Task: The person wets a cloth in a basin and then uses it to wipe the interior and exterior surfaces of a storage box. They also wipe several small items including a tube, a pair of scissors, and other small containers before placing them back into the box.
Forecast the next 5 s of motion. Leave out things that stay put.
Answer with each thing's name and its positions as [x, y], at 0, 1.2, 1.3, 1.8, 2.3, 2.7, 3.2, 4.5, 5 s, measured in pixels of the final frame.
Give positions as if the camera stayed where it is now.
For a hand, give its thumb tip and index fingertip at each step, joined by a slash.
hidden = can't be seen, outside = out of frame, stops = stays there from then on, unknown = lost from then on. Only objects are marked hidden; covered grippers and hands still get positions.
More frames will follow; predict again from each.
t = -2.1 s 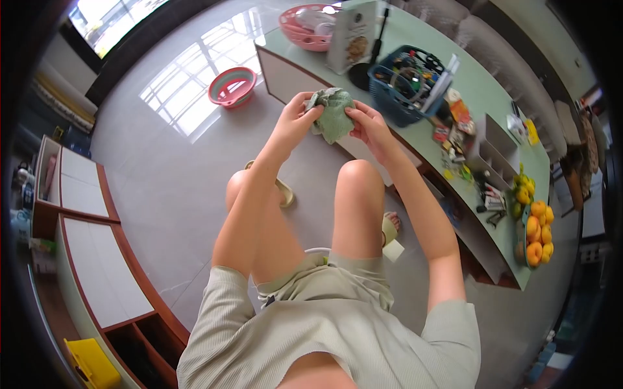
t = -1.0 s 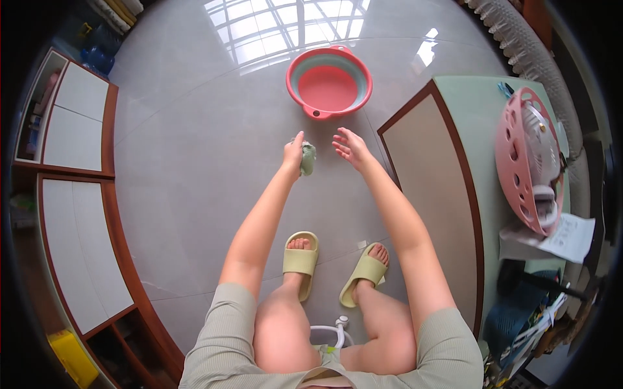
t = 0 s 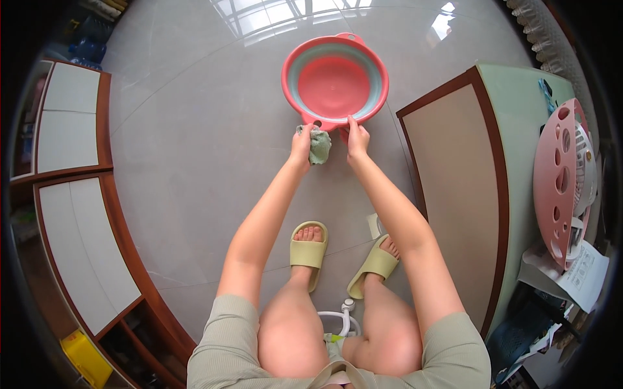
green cloth: [319, 146] [338, 241] [340, 237] [348, 206] [342, 194] [338, 199] [339, 198] [336, 203] [340, 194]
pink and grey basin: [335, 83] [346, 183] [345, 183] [343, 192] stops
left hand: [310, 123]/[318, 129] [324, 230]/[335, 222] [329, 229]/[334, 221] [341, 200]/[347, 196] [342, 195]/[331, 189] [320, 184]/[324, 182] [335, 178]/[337, 183] [309, 188]/[306, 181] [325, 205]/[329, 193]
right hand: [350, 116]/[344, 125] [368, 222]/[365, 232] [370, 225]/[365, 233] [350, 213]/[354, 195] [345, 205]/[351, 192] [347, 189]/[345, 189] [341, 187]/[347, 189] [364, 215]/[370, 217] [346, 220]/[343, 207]

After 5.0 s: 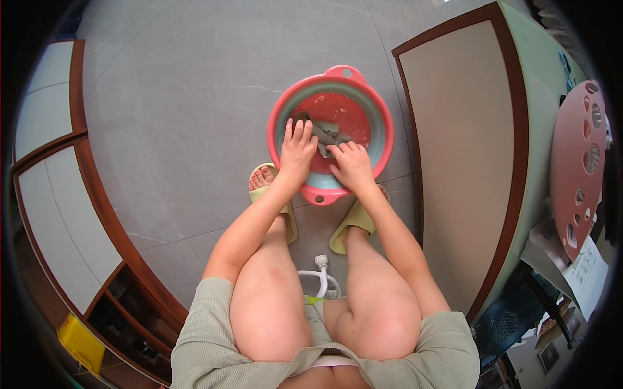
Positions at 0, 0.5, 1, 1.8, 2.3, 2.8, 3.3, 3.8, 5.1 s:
green cloth: [327, 137] [337, 149] [328, 152] [336, 145] [333, 156] [329, 147] [326, 149] [334, 145] [334, 134]
left hand: [310, 148]/[315, 136] [317, 141]/[313, 134] [320, 149]/[316, 139] [329, 133]/[326, 140] [312, 157]/[311, 152] [316, 140]/[312, 139] [321, 124]/[327, 134] [330, 153]/[315, 138] [334, 136]/[343, 131]
right hand: [334, 166]/[330, 152] [350, 143]/[352, 146] [337, 148]/[345, 143] [346, 126]/[352, 122] [350, 157]/[352, 153] [337, 146]/[346, 141] [323, 133]/[327, 142] [341, 139]/[348, 135] [345, 142]/[349, 131]

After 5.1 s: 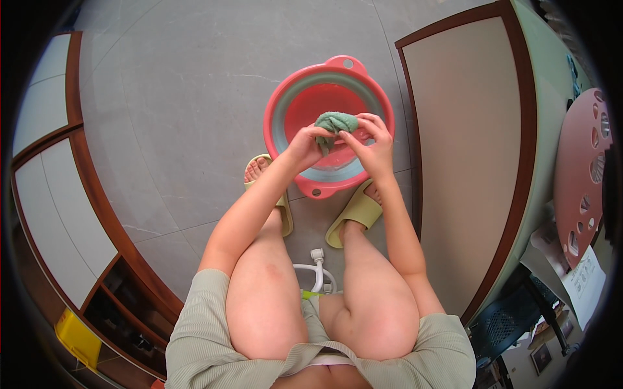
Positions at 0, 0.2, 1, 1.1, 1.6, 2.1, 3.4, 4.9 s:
green cloth: [333, 125] [332, 135] [334, 138] [331, 146] [347, 153] hidden [333, 148] [334, 158]
left hand: [333, 128]/[343, 123] [331, 113]/[336, 117] [348, 137]/[346, 132] [345, 148]/[346, 135] [339, 163]/[350, 120] [346, 154]/[373, 144] [337, 167]/[336, 158] [325, 154]/[338, 142]
right hand: [344, 134]/[349, 124] [342, 146]/[350, 138] [349, 138]/[337, 120] [344, 143]/[326, 125] [351, 161]/[356, 151] [349, 173]/[355, 171] [338, 145]/[337, 138] [330, 168]/[338, 160]

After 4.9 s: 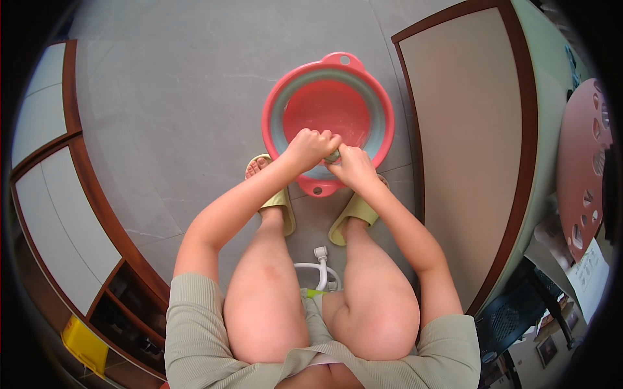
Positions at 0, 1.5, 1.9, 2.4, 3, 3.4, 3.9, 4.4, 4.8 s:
green cloth: [333, 156] [327, 137] [344, 145] [335, 138] [327, 149] [330, 130] [339, 145] [390, 287] [389, 380]
left hand: [324, 151]/[337, 139] [323, 128]/[318, 121] [337, 132]/[334, 129] [333, 136]/[338, 122] [336, 138]/[319, 132] [331, 136]/[319, 129] [310, 128]/[311, 120] [416, 293]/[419, 292] outside/[427, 388]
right hand: [329, 166]/[337, 157] [344, 131]/[343, 131] [360, 127]/[346, 121] [343, 141]/[346, 133] [329, 155]/[336, 154] [331, 150]/[335, 149] [381, 145]/[379, 139] [370, 287]/[395, 264] [379, 376]/[380, 373]

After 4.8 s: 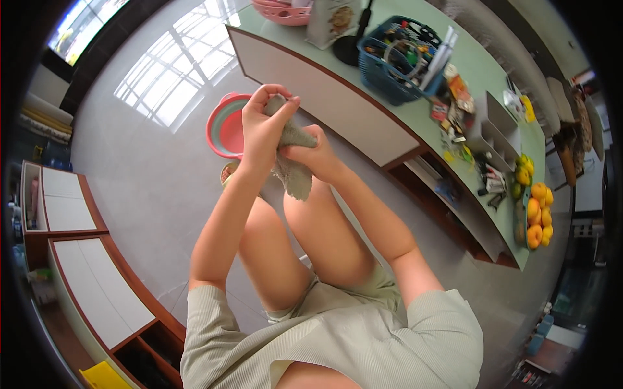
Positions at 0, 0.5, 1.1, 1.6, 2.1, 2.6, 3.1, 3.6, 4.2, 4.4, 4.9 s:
green cloth: [293, 146] [373, 175] [468, 191] [492, 182] [516, 169] [514, 160] [520, 154] [543, 157] [530, 215] [516, 225] [471, 208]
grey divided storage box: [496, 133] [496, 133] [496, 133] [496, 133] [496, 133] [491, 133] [499, 128] [521, 124] [506, 177] [488, 186] [426, 175]
left hand: [293, 102]/[285, 97] [370, 138]/[361, 125] [464, 169]/[476, 180] [499, 153]/[498, 146] [495, 120]/[492, 123] [477, 111]/[464, 111] [481, 109]/[471, 107] [501, 98]/[490, 99] [479, 143]/[463, 145] [455, 156]/[439, 160] [379, 161]/[368, 169]
right hand: [283, 152]/[279, 147] [384, 184]/[400, 179] [462, 189]/[459, 184] [507, 190]/[503, 176] [530, 170]/[528, 167] [511, 151]/[510, 157] [518, 148]/[518, 150] [542, 148]/[540, 154] [527, 206]/[526, 210] [514, 214]/[514, 215] [466, 198]/[469, 196]

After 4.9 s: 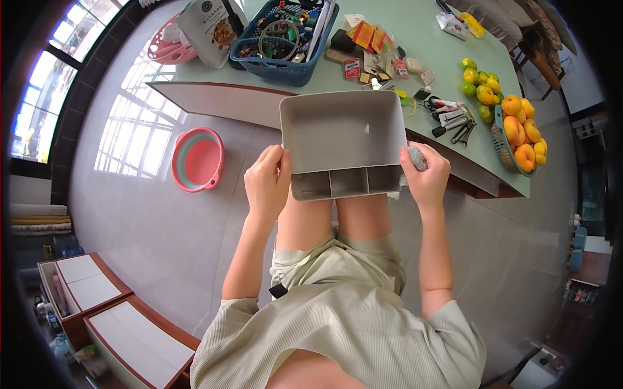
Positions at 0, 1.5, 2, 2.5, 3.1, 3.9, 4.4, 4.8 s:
green cloth: [417, 159] [333, 139] [311, 138] [315, 130] [377, 151] [349, 158] [347, 155] [332, 163]
left hand: [285, 153]/[278, 164] [313, 173]/[288, 90] [313, 171]/[291, 95] [316, 171]/[296, 93] stops
right hand: [404, 149]/[410, 146] [328, 130]/[327, 119] [317, 143]/[308, 134] [328, 133]/[321, 131] [373, 140]/[373, 140] [359, 161]/[346, 162] [352, 159]/[336, 156] [352, 160]/[331, 161]

